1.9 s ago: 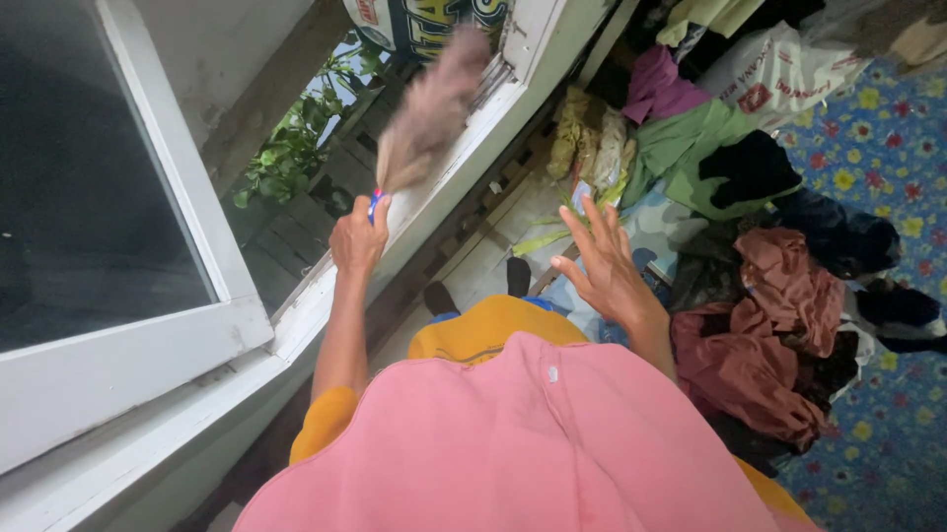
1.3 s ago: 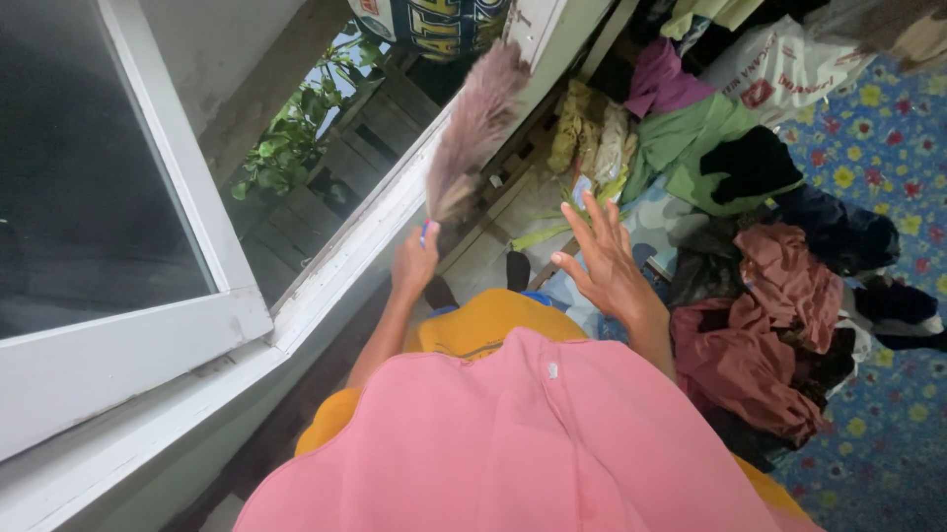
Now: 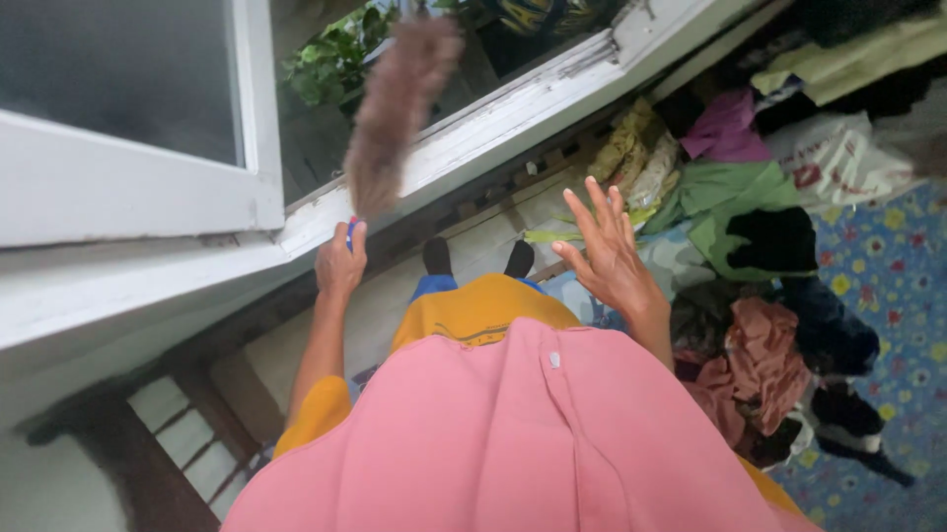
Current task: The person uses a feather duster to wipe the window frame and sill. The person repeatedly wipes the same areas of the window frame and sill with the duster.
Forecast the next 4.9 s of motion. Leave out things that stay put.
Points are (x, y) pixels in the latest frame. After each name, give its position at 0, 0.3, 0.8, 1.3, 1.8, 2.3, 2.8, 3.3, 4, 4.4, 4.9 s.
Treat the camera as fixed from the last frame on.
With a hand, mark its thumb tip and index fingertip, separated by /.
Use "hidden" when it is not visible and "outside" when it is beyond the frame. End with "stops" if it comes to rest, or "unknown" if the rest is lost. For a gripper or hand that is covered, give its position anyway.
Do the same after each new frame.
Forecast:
brown feather duster: (391, 121) (333, 149) (332, 230) (362, 246) (317, 292) (45, 511) (330, 332) (97, 478) (131, 319) (281, 192) (141, 26)
left hand: (362, 223)/(352, 233) (344, 247)/(340, 260) (362, 303)/(364, 315) (377, 353)/(378, 365) (383, 371)/(387, 383) (215, 469)/(207, 458) (391, 403)/(395, 415) (252, 435)/(247, 444) (223, 380)/(235, 372) (314, 287)/(317, 302) (190, 114)/(196, 132)
right hand: (556, 246)/(567, 195) (547, 247)/(549, 193) (532, 260)/(524, 207) (518, 269)/(501, 220) (491, 271)/(469, 219) (462, 281)/(435, 230) (459, 281)/(435, 230) (461, 278)/(434, 229) (450, 263)/(425, 211) (491, 237)/(481, 182) (494, 210)/(496, 155)

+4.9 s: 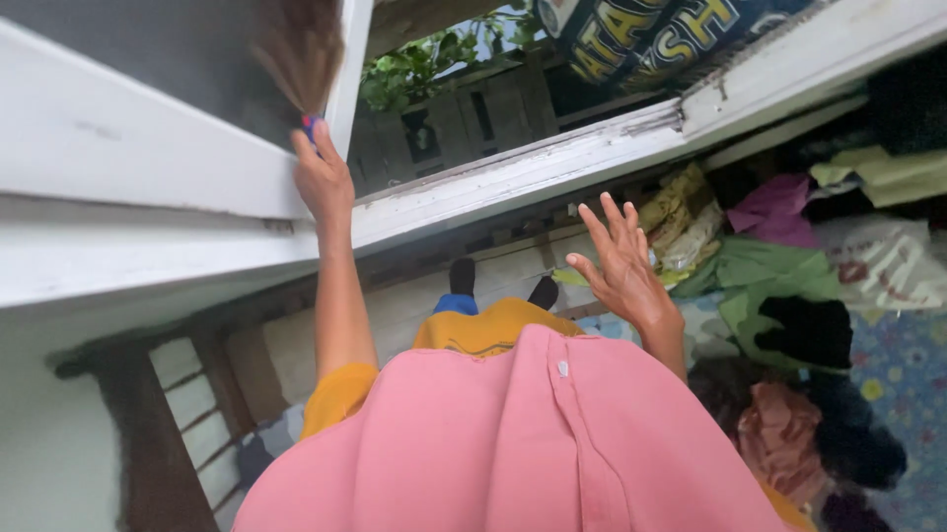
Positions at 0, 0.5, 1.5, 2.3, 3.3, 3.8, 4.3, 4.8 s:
brown feather duster: (300, 47) outside (344, 36) (585, 144) (660, 119) (688, 104) (582, 146) (538, 155)
left hand: (319, 126)/(315, 140) (307, 47)/(308, 65) (345, 133)/(353, 154) (507, 188)/(490, 193) (594, 190)/(592, 216) (608, 148)/(597, 146) (490, 198)/(467, 203) (461, 204)/(442, 211)
right hand: (570, 258)/(581, 209) (560, 256)/(582, 214) (569, 282)/(596, 239) (610, 313)/(640, 278) (628, 317)/(659, 283) (621, 309)/(651, 275) (623, 311)/(651, 276) (604, 296)/(629, 257)

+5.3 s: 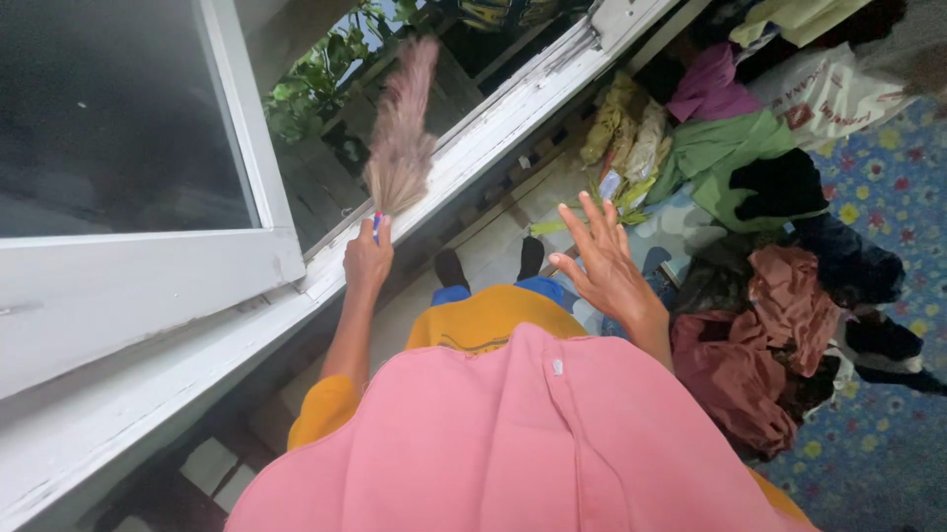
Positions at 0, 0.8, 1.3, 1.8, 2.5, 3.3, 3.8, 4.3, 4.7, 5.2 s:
brown feather duster: (400, 136) (351, 176) (386, 260) (435, 275) (569, 164) (625, 102) (436, 202) (443, 201) outside (367, 352)
left hand: (386, 220)/(376, 231) (378, 275)/(374, 288) (435, 338)/(437, 350) (478, 381)/(480, 389) (573, 271)/(564, 277) (600, 211)/(600, 229) (488, 284)/(491, 287) (479, 324)/(480, 337) (274, 515)/(271, 503) (439, 423)/(445, 429)
right hand: (553, 259)/(561, 207) (600, 248)/(595, 194) (627, 274)/(608, 222) (649, 287)/(622, 240) (707, 258)/(692, 206) (752, 252)/(757, 194) (731, 258)/(726, 204) (641, 289)/(617, 241) (597, 310)/(570, 263) (569, 315)/(540, 269)

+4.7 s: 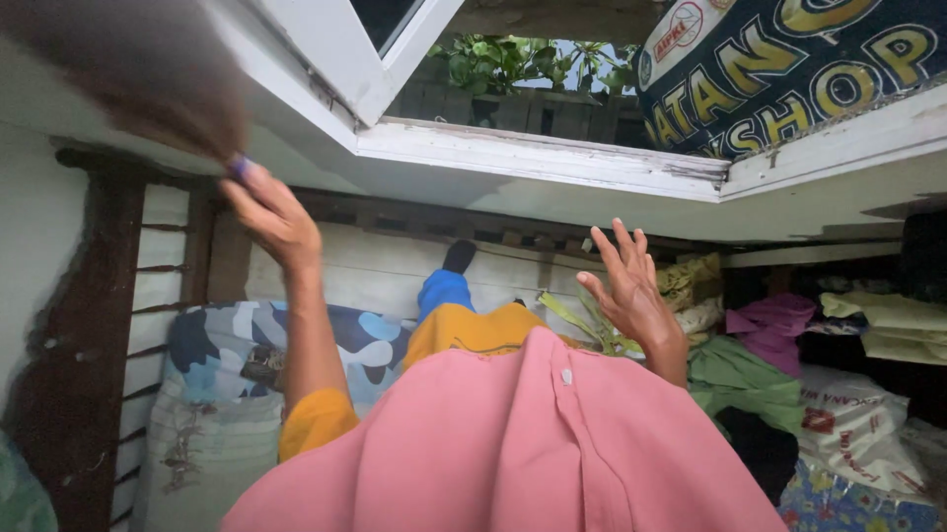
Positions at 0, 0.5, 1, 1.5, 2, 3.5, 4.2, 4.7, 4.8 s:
brown feather duster: (148, 74) (384, 190) (199, 27) (371, 10) (448, 35) (419, 66) (357, 184) (510, 216) (544, 206)
left hand: (257, 175)/(258, 172) (379, 286)/(376, 298) (251, 109)/(233, 113) (341, 96)/(328, 106) (410, 103)/(392, 111) (368, 137)/(357, 152) (374, 292)/(369, 295) (463, 298)/(452, 299) (475, 282)/(463, 287)
right hand: (582, 276)/(594, 230) (560, 265)/(570, 219) (567, 261)/(581, 216) (571, 257)/(591, 213) (586, 232)/(607, 194) (576, 229)/(594, 188) (572, 276)/(582, 231) (591, 290)/(601, 246) (601, 293)/(613, 250)

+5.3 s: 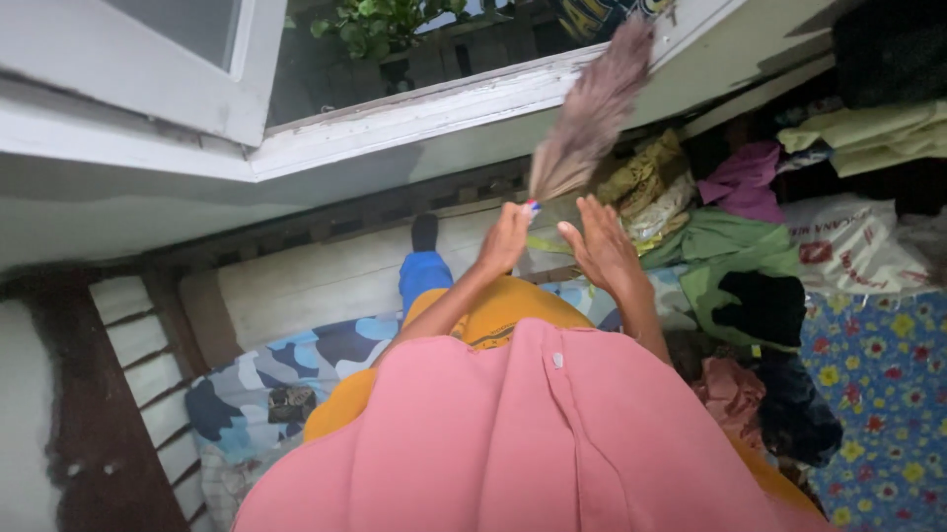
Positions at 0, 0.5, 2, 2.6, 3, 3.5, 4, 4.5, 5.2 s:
brown feather duster: (590, 112) (593, 95) (497, 111) (417, 156) (472, 116) (638, 129) (580, 132) (691, 128) (548, 152)
left hand: (525, 209)/(524, 215) (529, 206)/(513, 153) (262, 147)/(192, 64) (222, 168)/(144, 90) (244, 165)/(170, 83) (337, 174)/(288, 88) (416, 182)/(382, 85) (434, 183)/(397, 84) (434, 188)/(402, 105)
right hand: (560, 230)/(579, 201) (579, 209)/(578, 208) (527, 219)/(532, 221) (503, 198)/(514, 183) (544, 184)/(558, 176) (608, 209)/(617, 213) (571, 231)/(573, 232) (669, 184)/(669, 187) (561, 239)/(570, 235)

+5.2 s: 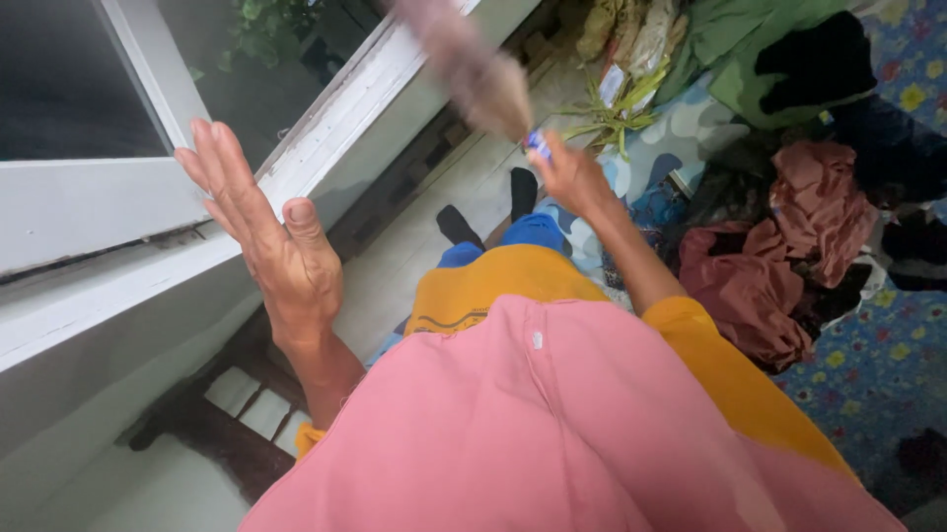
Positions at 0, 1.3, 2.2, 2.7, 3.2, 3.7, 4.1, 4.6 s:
brown feather duster: (473, 71) (338, 100) (394, 54) outside outside outside (422, 20) (339, 73)
left hand: (291, 205)/(218, 134) (163, 303)/(80, 267) (164, 278)/(84, 237) (196, 205)/(121, 145) (212, 196)/(133, 135) (206, 217)/(131, 162) (197, 233)/(119, 179) (164, 299)/(94, 268)
right hand: (532, 157)/(542, 147) (452, 114)/(460, 90) (503, 73)/(515, 55) (561, 52)/(574, 59) (614, 34)/(626, 40) (558, 88)/(565, 105) (518, 92)/(538, 83) (474, 104)/(484, 86)

